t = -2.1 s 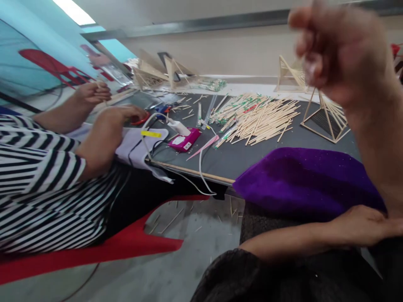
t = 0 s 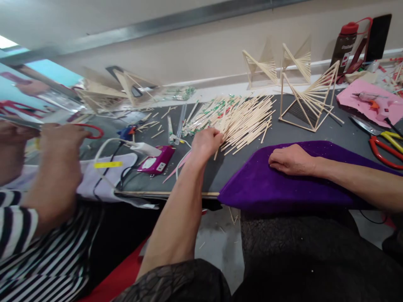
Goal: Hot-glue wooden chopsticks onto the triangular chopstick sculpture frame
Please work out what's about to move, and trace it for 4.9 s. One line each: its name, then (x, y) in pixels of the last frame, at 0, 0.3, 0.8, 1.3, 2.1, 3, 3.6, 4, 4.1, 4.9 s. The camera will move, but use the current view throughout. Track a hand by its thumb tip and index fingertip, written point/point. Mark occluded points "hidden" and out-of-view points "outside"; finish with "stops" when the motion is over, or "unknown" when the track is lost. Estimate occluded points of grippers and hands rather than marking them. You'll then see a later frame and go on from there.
wooden chopstick: (221, 137) (235, 128) (240, 126) (235, 126) (251, 115) (228, 124) hidden hidden hidden hidden
left hand: (222, 137)/(223, 141) (240, 131)/(237, 136) (244, 129)/(242, 132) (240, 129)/(240, 132) (265, 126)/(261, 128) (229, 129)/(228, 133) (229, 150)/(231, 152) (230, 151)/(231, 152) (233, 150)/(233, 151) (246, 150)/(250, 149)
right hand: (272, 165)/(271, 167) (273, 164)/(271, 165) (273, 163)/(271, 165) (273, 163)/(271, 164) (271, 151)/(273, 154) (273, 155)/(274, 158) stops

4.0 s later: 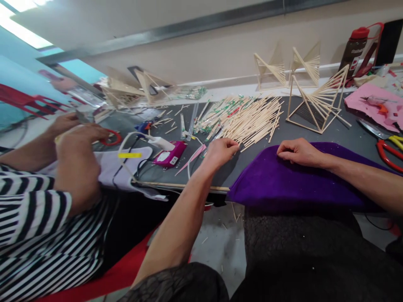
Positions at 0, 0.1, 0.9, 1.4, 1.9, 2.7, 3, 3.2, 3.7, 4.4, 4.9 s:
bunch of loose wooden chopsticks: (257, 129) (257, 129) (262, 131) (264, 132) (265, 132) (267, 134) (263, 138) stops
left hand: (238, 148)/(238, 150) (240, 148)/(240, 149) (253, 148)/(257, 148) unknown

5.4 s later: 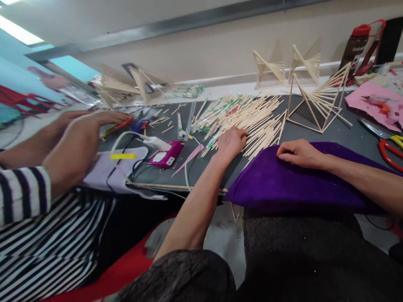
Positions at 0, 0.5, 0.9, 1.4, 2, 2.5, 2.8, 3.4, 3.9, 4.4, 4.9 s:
wooden chopstick: hidden hidden hidden hidden hidden (269, 126) (287, 118) (292, 88) (284, 108) (282, 109) (289, 108)
left hand: (245, 137)/(247, 137) (245, 132)/(246, 134) (244, 135)/(246, 136) (239, 131)/(241, 130) (238, 133)/(241, 133) (260, 129)/(264, 129) (288, 112)/(288, 109) (290, 59)/(284, 66) (270, 88)/(267, 95) (266, 94)/(264, 103) (271, 97)/(269, 99)
right hand: (280, 157)/(280, 160) (280, 157)/(279, 160) (280, 157)/(279, 160) (280, 157)/(279, 160) (280, 158)/(279, 160) (286, 138)/(279, 132) (291, 130)/(289, 133) (303, 115)/(298, 122) (301, 122)/(296, 123) (305, 122)/(297, 123) (313, 120)/(307, 119)

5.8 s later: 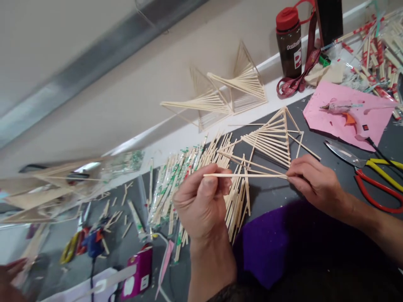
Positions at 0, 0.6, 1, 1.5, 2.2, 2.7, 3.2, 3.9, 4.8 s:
wooden chopstick: (246, 175) (254, 165) (250, 165) (250, 165) (250, 165) (249, 165) (248, 163) (251, 164) (248, 162)
left hand: (214, 175)/(211, 165) (230, 150)/(225, 137) (236, 149)/(235, 138) (238, 146)/(238, 139) (238, 145)/(238, 139) stops
right hand: (291, 177)/(286, 182) (295, 173)/(286, 170) (288, 172)/(280, 170) (288, 172)/(280, 171) (293, 171)/(284, 171) (290, 172)/(291, 166) (290, 170)/(289, 163) (288, 169)/(288, 171) (287, 168)/(287, 169)

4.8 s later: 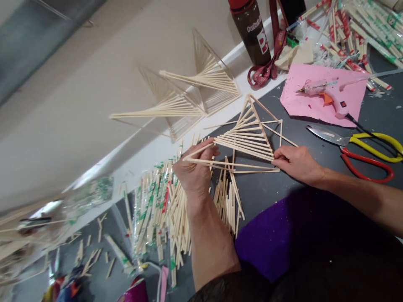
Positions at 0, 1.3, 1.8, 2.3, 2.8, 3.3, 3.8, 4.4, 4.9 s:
wooden chopstick: (230, 164) (232, 164) (234, 163) (205, 159) (218, 189) (233, 185) (245, 251) (240, 211) (239, 204)
right hand: (274, 161)/(274, 163) (279, 163)/(282, 168) (277, 167)/(280, 172) (276, 187)/(274, 184) (268, 219)/(278, 206) (274, 223)/(277, 209) (273, 218)/(277, 206) (268, 205)/(270, 194) unknown

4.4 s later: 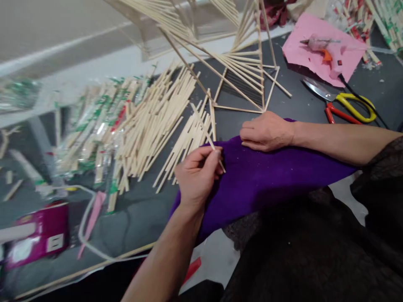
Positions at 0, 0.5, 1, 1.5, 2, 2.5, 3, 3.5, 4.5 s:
wooden chopstick: (208, 138) (210, 127) (203, 122) (210, 132) (217, 131) (218, 131) (218, 134) (220, 130) (221, 127)
left hand: (221, 149)/(222, 148) (223, 141)/(221, 140) (220, 149)/(215, 144) (223, 142)/(222, 141) (225, 142)/(225, 141) (225, 141)/(227, 142) stops

